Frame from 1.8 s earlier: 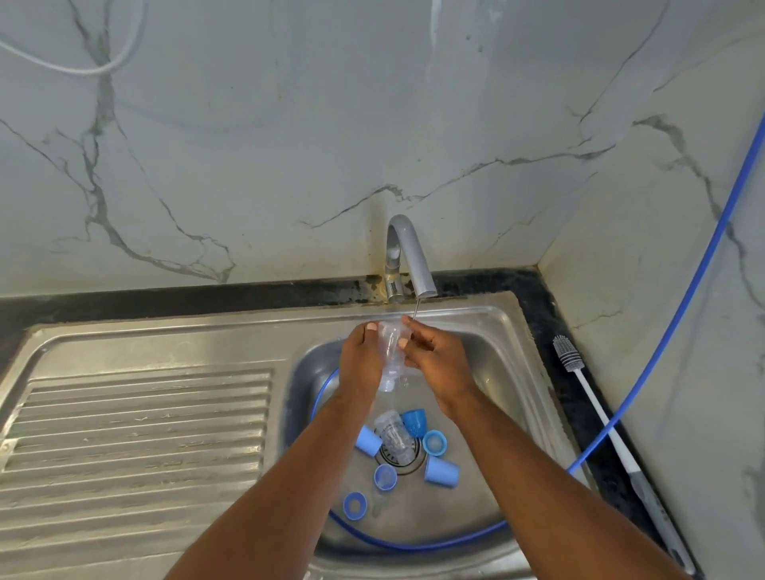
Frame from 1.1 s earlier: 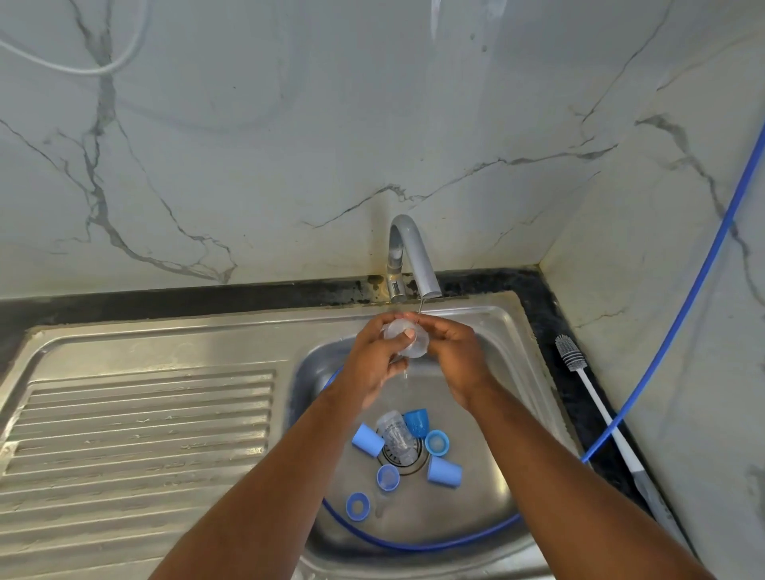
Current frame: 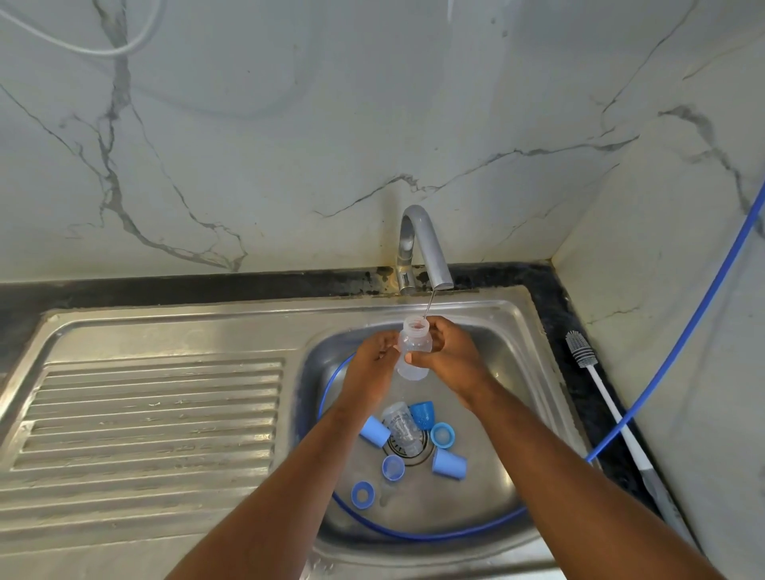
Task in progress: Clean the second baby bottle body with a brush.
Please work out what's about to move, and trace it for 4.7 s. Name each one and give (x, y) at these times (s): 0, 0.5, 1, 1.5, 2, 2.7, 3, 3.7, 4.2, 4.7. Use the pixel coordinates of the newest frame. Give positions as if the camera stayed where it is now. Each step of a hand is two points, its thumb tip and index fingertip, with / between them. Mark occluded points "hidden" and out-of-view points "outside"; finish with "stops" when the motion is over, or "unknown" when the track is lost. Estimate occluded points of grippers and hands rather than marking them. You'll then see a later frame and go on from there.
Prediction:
clear wide baby bottle body: (414, 349) (416, 317) (425, 321) (417, 319) (413, 322) (422, 329) (414, 347) (397, 386) (293, 453) outside
left hand: (396, 344)/(408, 340) (379, 325)/(386, 319) (388, 318)/(396, 318) (382, 319)/(391, 320) (377, 331)/(388, 336) (380, 341)/(393, 348) (394, 348)/(406, 354) (405, 386)/(386, 352) (273, 452)/(265, 422) outside
right hand: (404, 359)/(414, 325) (408, 338)/(420, 305) (412, 337)/(427, 309) (408, 333)/(421, 305) (405, 339)/(418, 309) (414, 340)/(431, 306) (413, 352)/(423, 321) (419, 391)/(405, 385) (290, 480)/(302, 447) outside

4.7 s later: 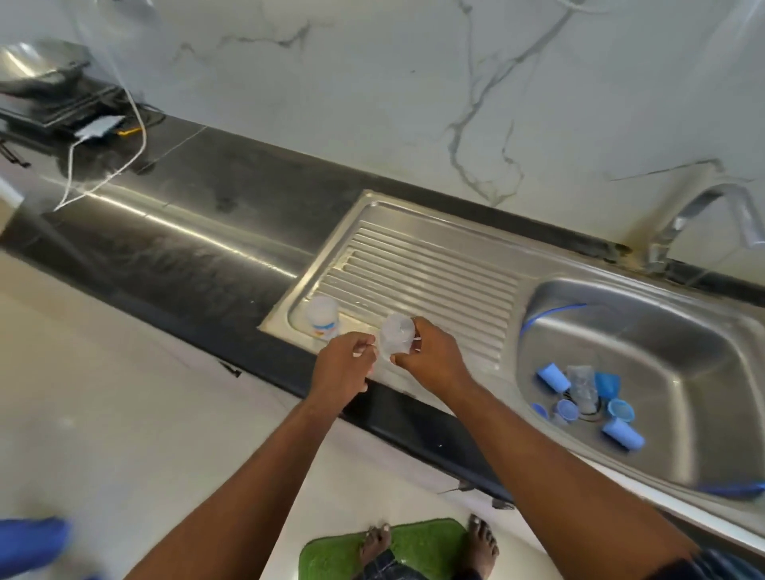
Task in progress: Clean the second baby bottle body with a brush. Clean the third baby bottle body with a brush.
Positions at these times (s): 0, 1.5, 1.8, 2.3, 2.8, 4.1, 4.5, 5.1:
clear slim baby bottle body: (582, 387) (582, 387) (577, 379) (620, 342) (669, 304) (672, 307) (703, 328) (666, 330)
left hand: (374, 348)/(373, 341) (594, 363)/(604, 370) (588, 355)/(592, 361) (603, 343)/(609, 345) (671, 287)/(675, 288) (663, 294)/(660, 289) (684, 299)/(684, 307) (659, 313)/(678, 298)
right hand: (393, 359)/(401, 330) (611, 385)/(616, 382) (582, 375)/(597, 374) (616, 336)/(637, 334) (663, 299)/(687, 292) (694, 300)/(692, 298) (705, 335)/(721, 320) (667, 327)/(667, 311)

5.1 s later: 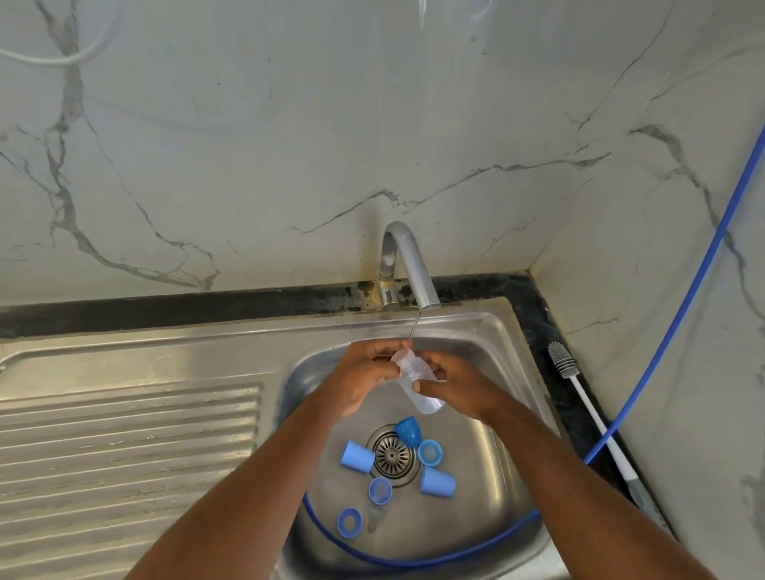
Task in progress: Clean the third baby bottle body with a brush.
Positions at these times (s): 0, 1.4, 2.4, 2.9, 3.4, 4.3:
clear slim baby bottle body: (417, 380) (395, 370) (395, 364) (403, 356) (401, 361) (411, 427)
left hand: (400, 372)/(411, 348) (351, 364)/(355, 358) (362, 373)/(367, 368) (363, 364)/(366, 360) (387, 348)/(395, 351) (433, 405)/(408, 420)
right hand: (412, 386)/(410, 361) (386, 364)/(402, 340) (383, 361)/(402, 341) (395, 356)/(410, 331) (406, 353)/(402, 339) (425, 397)/(413, 393)

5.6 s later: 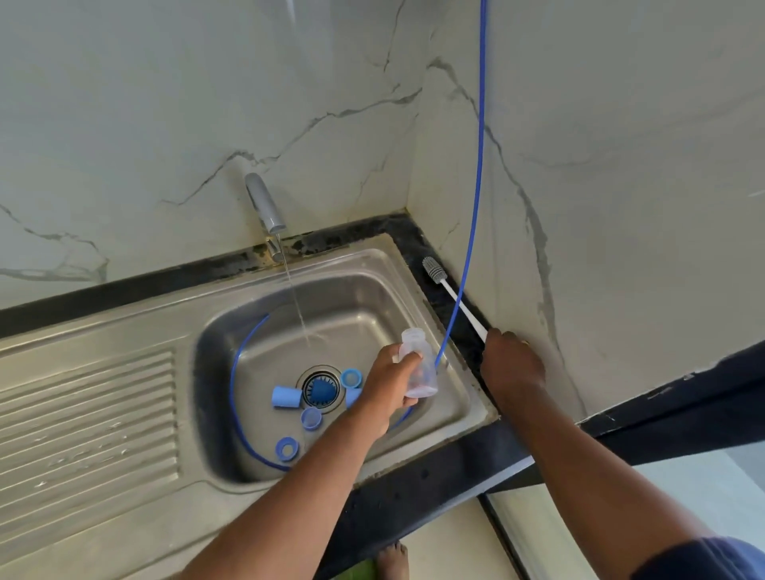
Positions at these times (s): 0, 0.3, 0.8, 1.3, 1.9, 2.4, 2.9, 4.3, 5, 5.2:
clear slim baby bottle body: (418, 364) (409, 359) (432, 377) (349, 343) (185, 320) (163, 307) (183, 322) (175, 333) (143, 390) (139, 397)
white and grey bottle brush: (480, 330) (478, 334) (507, 408) (420, 421) (294, 369) (269, 356) (262, 356) (265, 364) stops
left hand: (416, 355)/(412, 349) (404, 348)/(411, 351) (429, 362)/(441, 374) (349, 330)/(362, 336) (176, 309)/(194, 307) (147, 294)/(163, 302) (157, 315)/(162, 315) (151, 331)/(175, 324) (109, 370)/(163, 371) (114, 379)/(161, 384)
right hand: (495, 353)/(494, 348) (490, 353)/(496, 351) (513, 433)/(505, 439) (429, 453)/(437, 480) (310, 389)/(319, 400) (283, 373)/(299, 387) (274, 374)/(288, 388) (277, 387)/(289, 400) (271, 373)/(308, 371) (268, 375)/(305, 368)

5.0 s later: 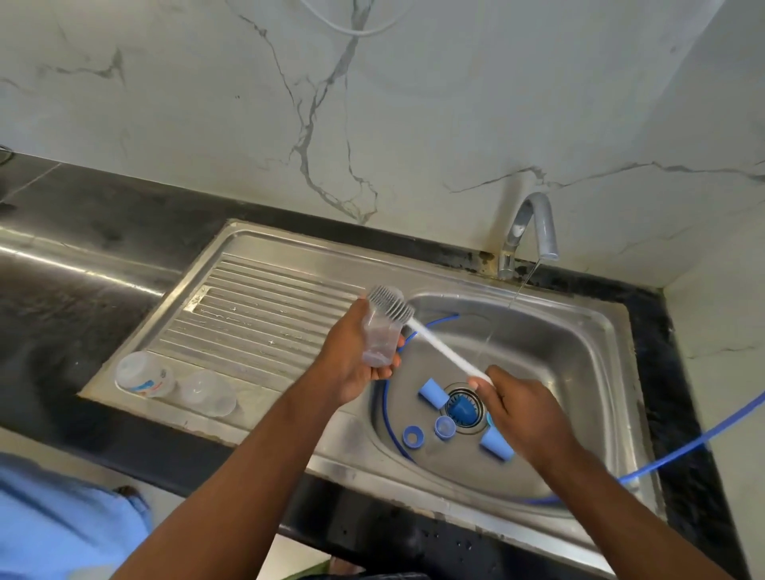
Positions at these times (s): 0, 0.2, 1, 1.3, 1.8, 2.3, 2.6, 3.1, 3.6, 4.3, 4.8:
clear slim baby bottle body: (381, 330) (376, 333) (380, 333) (395, 329) (401, 330) (396, 334) (401, 335) (407, 330) stops
white and grey bottle brush: (467, 366) (466, 366) (490, 372) (492, 390) (498, 377) (506, 378) (497, 398) (507, 393) (510, 384) (512, 393) (503, 409)
left hand: (371, 301)/(399, 324) (369, 310)/(393, 332) (368, 306)/(401, 333) (379, 293)/(417, 326) (386, 304)/(414, 324) (376, 307)/(410, 330) (380, 298)/(420, 326) (395, 309)/(419, 322) (390, 305)/(422, 325) (404, 308)/(427, 320) (390, 311)/(422, 322)
right hand: (477, 381)/(502, 399) (477, 382)/(502, 395) (495, 390)/(526, 407) (507, 396)/(536, 414) (510, 391)/(538, 407) (514, 394)/(542, 413) (511, 404)/(541, 424) (518, 404)/(544, 423) (522, 402)/(548, 427) (523, 409)/(551, 433) (516, 418)/(544, 436)

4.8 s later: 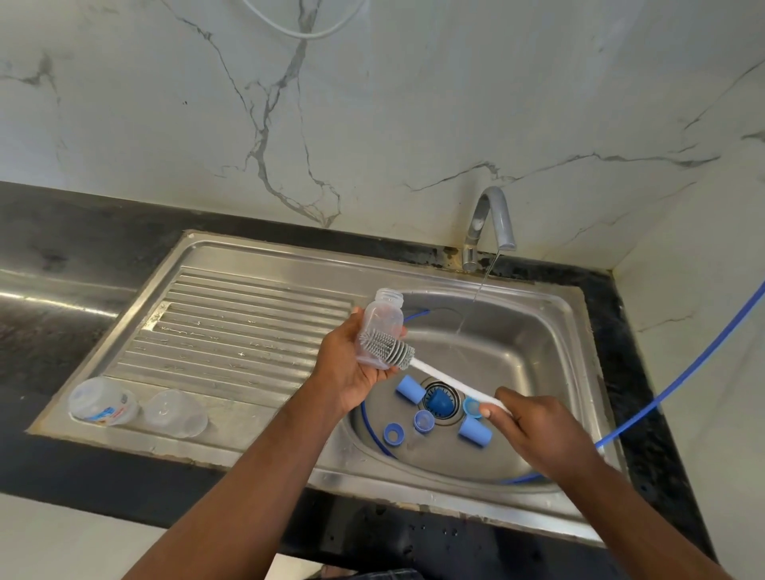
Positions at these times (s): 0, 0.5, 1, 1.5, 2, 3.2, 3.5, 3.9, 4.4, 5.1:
clear slim baby bottle body: (380, 329) (383, 329) (384, 326) (384, 329) (371, 329) (390, 341) (391, 340) (371, 326) (366, 314) (372, 324)
white and grey bottle brush: (477, 396) (484, 377) (486, 382) (492, 376) (476, 374) (475, 366) (485, 363) (489, 369) (476, 375) (474, 373)
left hand: (361, 311)/(393, 320) (378, 300)/(404, 318) (369, 305)/(400, 316) (382, 300)/(405, 320) (389, 316)/(373, 328) (402, 319)/(396, 323) (399, 317)/(408, 324) (382, 317)/(376, 307) (385, 320)/(362, 298) (384, 317)/(365, 299)
right hand: (489, 403)/(516, 418) (494, 392)/(523, 416) (495, 398)/(527, 422) (504, 393)/(528, 418) (483, 391)/(511, 413) (481, 382)/(504, 401) (493, 379)/(515, 398) (500, 381)/(530, 411) (483, 379)/(514, 421) (486, 382)/(510, 421)

